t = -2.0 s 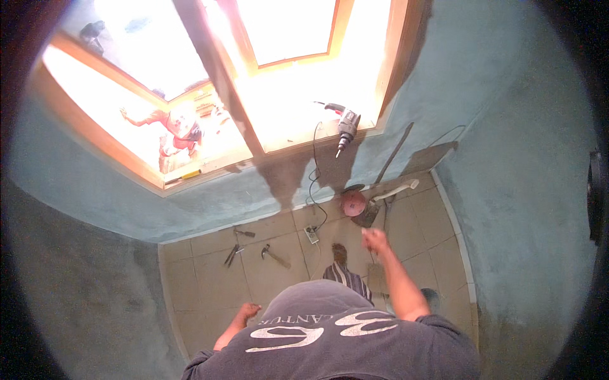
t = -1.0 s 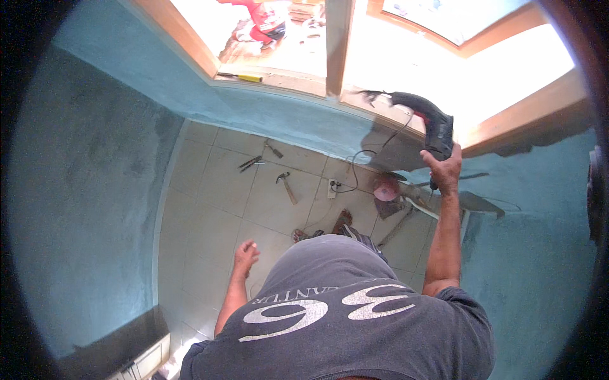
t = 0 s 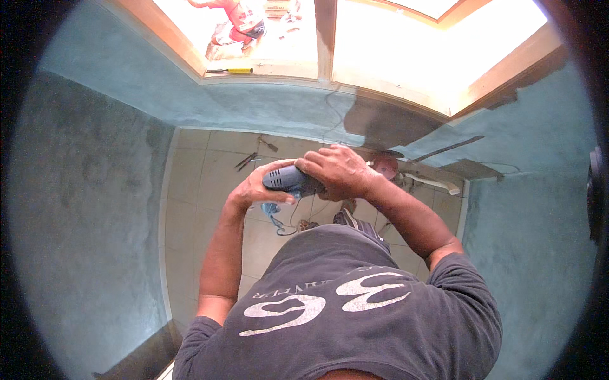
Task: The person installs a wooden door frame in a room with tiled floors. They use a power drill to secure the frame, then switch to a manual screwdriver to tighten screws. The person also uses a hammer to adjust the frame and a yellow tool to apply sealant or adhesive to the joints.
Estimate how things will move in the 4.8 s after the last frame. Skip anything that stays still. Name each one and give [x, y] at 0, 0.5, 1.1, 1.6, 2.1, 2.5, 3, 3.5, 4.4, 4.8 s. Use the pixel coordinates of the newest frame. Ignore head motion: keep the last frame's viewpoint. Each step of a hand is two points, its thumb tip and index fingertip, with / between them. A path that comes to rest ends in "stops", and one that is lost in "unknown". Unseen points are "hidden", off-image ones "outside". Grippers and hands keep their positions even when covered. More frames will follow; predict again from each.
corded power drill: [290, 180] [228, 169] [218, 169] [216, 178] [201, 179] [202, 180] [214, 182] [181, 165] [202, 163] [209, 177]
left hand: [293, 198]/[296, 165] [209, 172]/[235, 153] [224, 181]/[236, 177] [225, 183]/[235, 183] [212, 187]/[221, 185] [210, 188]/[221, 183] [218, 188]/[226, 186] [213, 174]/[234, 163] [261, 219]/[263, 223] [259, 258]/[261, 262]
right hand: [322, 190]/[300, 163] [316, 169]/[319, 182] [292, 167]/[298, 165] [289, 164]/[296, 159] [293, 171]/[298, 168] [292, 172]/[299, 169] [267, 166]/[275, 164] [206, 143]/[208, 148] [208, 132]/[208, 134] [214, 147]/[212, 149]

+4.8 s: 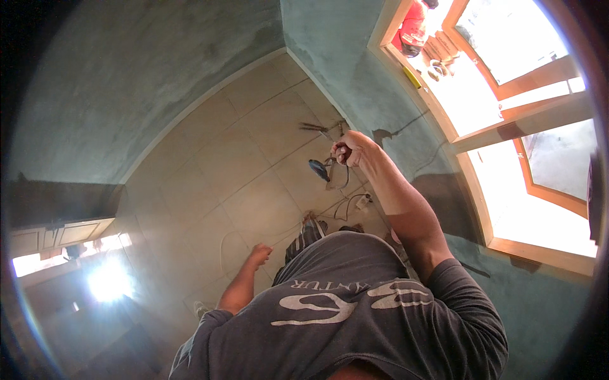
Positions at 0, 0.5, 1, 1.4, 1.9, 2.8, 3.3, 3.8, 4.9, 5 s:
corded power drill: [319, 170] [311, 176] [303, 173] [307, 176] [313, 179] stops
wooden-handled chisel: hidden hidden hidden hidden [561, 86] [538, 61] [523, 126] [501, 126] [409, 156] [406, 157]
wood-framed glass window sash: [558, 163] [558, 163] [558, 163] [558, 163] [558, 163] hidden [586, 190] [572, 206] [555, 203] [557, 202]
left hand: [273, 248]/[270, 250] [275, 246]/[272, 251] [263, 250]/[258, 250] [254, 234]/[252, 235] [335, 184]/[331, 180] unknown
right hand: [338, 142]/[336, 143] [325, 149]/[325, 153] [305, 156]/[303, 161] [289, 164]/[293, 166] [430, 193]/[425, 193] [576, 169]/[575, 179] [576, 172]/[572, 184] [571, 197]/[567, 207] [480, 206]/[478, 207] [482, 205]/[479, 205]

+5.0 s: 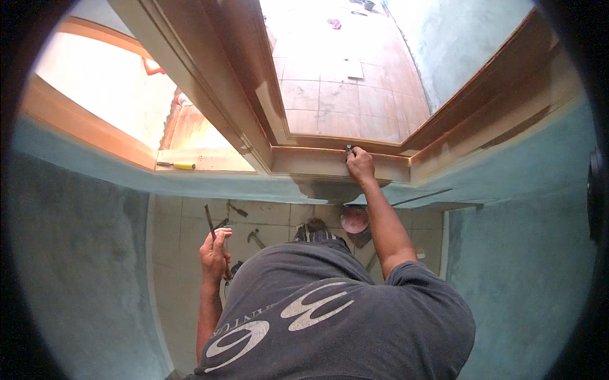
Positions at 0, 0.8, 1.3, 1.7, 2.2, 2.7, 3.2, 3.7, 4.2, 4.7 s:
wooden-handled chisel: [214, 239] [218, 247] [220, 243] [225, 243] [229, 241] [226, 250] [228, 250] [229, 250] [231, 251] [226, 256]
left hand: [221, 232]/[228, 231] [223, 244]/[231, 244] [226, 240]/[234, 242] [231, 238]/[238, 240] [235, 238]/[242, 240] [233, 248]/[239, 251] [233, 247]/[240, 249] [233, 248]/[240, 250] [235, 248]/[242, 251] [231, 253]/[238, 255]
right hand: [350, 152]/[351, 153] [360, 152]/[363, 152] [393, 164]/[390, 160] [399, 161]/[401, 153] [344, 151]/[353, 153] [341, 149]/[344, 152] [344, 153]/[349, 156] [341, 153]/[346, 156] [340, 154]/[344, 158] [346, 168]/[351, 164]

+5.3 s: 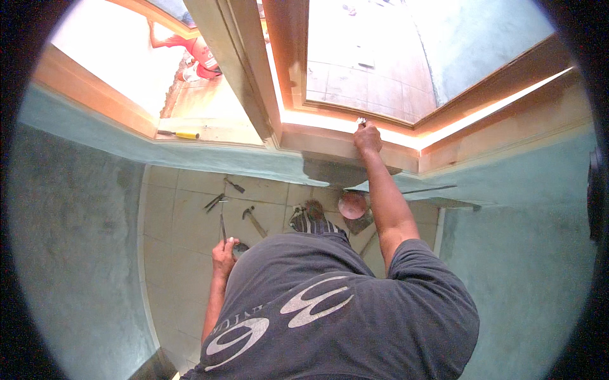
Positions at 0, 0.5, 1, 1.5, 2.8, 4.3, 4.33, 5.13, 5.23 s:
wooden-handled chisel: [225, 240] [227, 240] [228, 241] [230, 243] [230, 247] [227, 248] [227, 248] [223, 254] [227, 245]
left hand: [231, 238]/[237, 241] [232, 239]/[239, 243] [235, 240]/[241, 244] [236, 242]/[241, 245] [234, 246]/[240, 249] [231, 248]/[235, 250] [232, 249]/[235, 251] [227, 252]/[233, 254] [233, 246]/[238, 247]
right hand: [359, 124]/[365, 126] [363, 131]/[366, 135] [362, 139]/[365, 142] [361, 141]/[365, 143] [358, 145]/[362, 150] [360, 141]/[365, 142] [361, 141]/[366, 143] [333, 197]/[337, 197] [322, 209]/[326, 208]

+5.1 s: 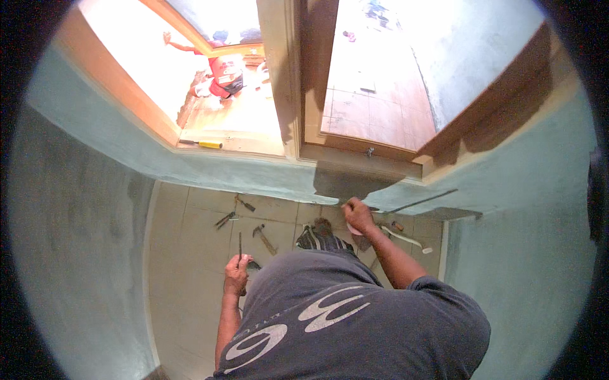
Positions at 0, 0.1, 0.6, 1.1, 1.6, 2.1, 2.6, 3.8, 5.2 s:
wooden-handled chisel: [240, 257] [246, 248] [255, 238] [280, 213] [310, 211] [327, 302] [382, 350] hidden hidden
left hand: [245, 255]/[250, 258] [252, 248]/[256, 250] [261, 239]/[264, 243] [287, 213]/[290, 216] [313, 219]/[312, 225] [317, 296]/[319, 288] [261, 274]/[263, 268] [259, 320]/[255, 315] [204, 170]/[204, 165]
right hand: [346, 204]/[349, 205] [336, 215]/[340, 214] [376, 135]/[386, 146] [366, 154]/[370, 158] [329, 216]/[330, 205] [346, 311]/[343, 311] [382, 355]/[382, 357] [379, 345]/[381, 346] [231, 136]/[235, 128]

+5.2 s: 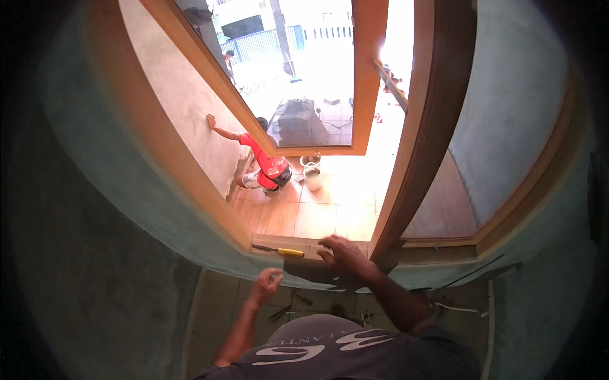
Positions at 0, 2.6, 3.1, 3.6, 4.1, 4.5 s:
wood-framed glass window sash: [290, 66] hidden hidden hidden [308, 134] [307, 145]
thin wooden stick: [391, 85] [289, 206] [277, 203] [277, 203] hidden hidden
right hand: [322, 254]/[323, 246] [297, 214]/[300, 212] [291, 200]/[297, 198] [320, 191]/[326, 191] [311, 206]/[314, 212] [314, 218]/[314, 224]

